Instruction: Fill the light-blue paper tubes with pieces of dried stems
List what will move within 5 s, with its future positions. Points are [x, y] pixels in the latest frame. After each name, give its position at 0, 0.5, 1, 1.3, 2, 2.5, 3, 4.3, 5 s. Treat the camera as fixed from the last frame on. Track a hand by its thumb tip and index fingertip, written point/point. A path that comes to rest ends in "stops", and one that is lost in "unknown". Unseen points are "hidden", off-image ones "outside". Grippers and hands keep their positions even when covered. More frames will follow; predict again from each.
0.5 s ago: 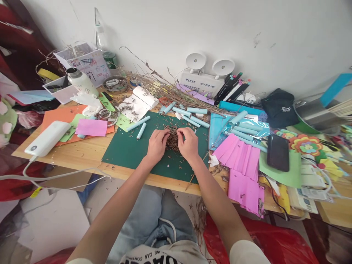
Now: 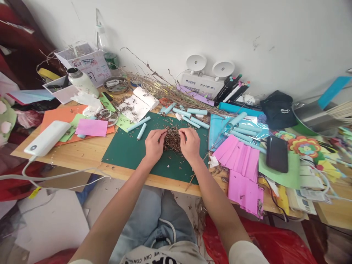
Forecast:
left hand: [165, 133]/[168, 132] [170, 135]/[173, 134] stops
right hand: [181, 132]/[178, 133] [177, 134]/[174, 135] [175, 135]/[170, 133] [175, 135]/[171, 134] [176, 136]/[173, 136] [176, 136]/[173, 137] [177, 136]/[175, 138] [175, 137]/[171, 137] [174, 137]/[170, 135]

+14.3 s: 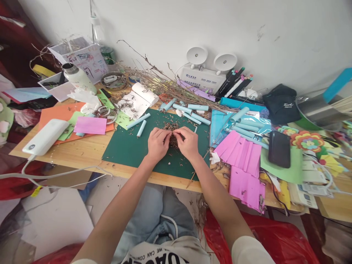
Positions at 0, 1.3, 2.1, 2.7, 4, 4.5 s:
left hand: [170, 134]/[172, 135] [171, 134]/[173, 134] [171, 133]/[171, 134] [172, 134]/[169, 139] [119, 95]/[122, 93] [119, 101]/[127, 93]

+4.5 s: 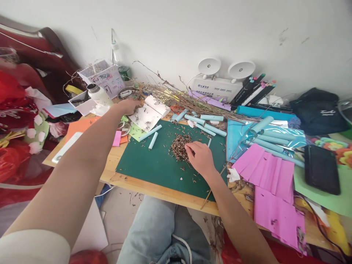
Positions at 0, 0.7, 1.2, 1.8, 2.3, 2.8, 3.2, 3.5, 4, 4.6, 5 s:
small bunch of dried stems: [137, 105] [130, 91] [176, 127] [177, 142] [177, 147] [175, 146] [177, 147] [175, 148] [180, 145] stops
left hand: [133, 112]/[141, 104] [127, 96]/[130, 94] [171, 131]/[178, 130] [181, 147]/[185, 140] [183, 147]/[184, 145] [180, 144]/[179, 142] [183, 147]/[182, 145] [182, 147]/[182, 147] [181, 145]/[181, 142] [181, 146]/[182, 147] [178, 145]/[180, 147]
right hand: [187, 146]/[185, 148] [187, 146]/[184, 148] [187, 146]/[191, 130] [189, 144]/[186, 145] [188, 145]/[186, 145] [190, 143]/[186, 141] [186, 147]/[182, 147] [193, 143]/[188, 144] [184, 147]/[182, 142] [186, 146]/[183, 148] [186, 146]/[183, 150]

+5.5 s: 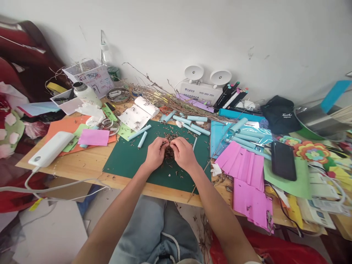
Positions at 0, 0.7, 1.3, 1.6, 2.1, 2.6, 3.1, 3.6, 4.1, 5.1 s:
left hand: [166, 143]/[168, 145] [163, 139]/[164, 140] [166, 142]/[169, 139] [169, 143]/[171, 141] [166, 144]/[169, 144] [161, 142]/[166, 137] [168, 144]/[171, 145] [167, 143]/[170, 141] [169, 144]/[172, 143] [168, 145]/[171, 144]
right hand: [173, 144]/[170, 148] [176, 142]/[173, 146] [172, 143]/[169, 142] [175, 142]/[170, 142] [178, 140]/[175, 142] [178, 141]/[174, 142] [174, 144]/[171, 147] [177, 142]/[172, 139] [173, 144]/[170, 144] [180, 140]/[177, 142]

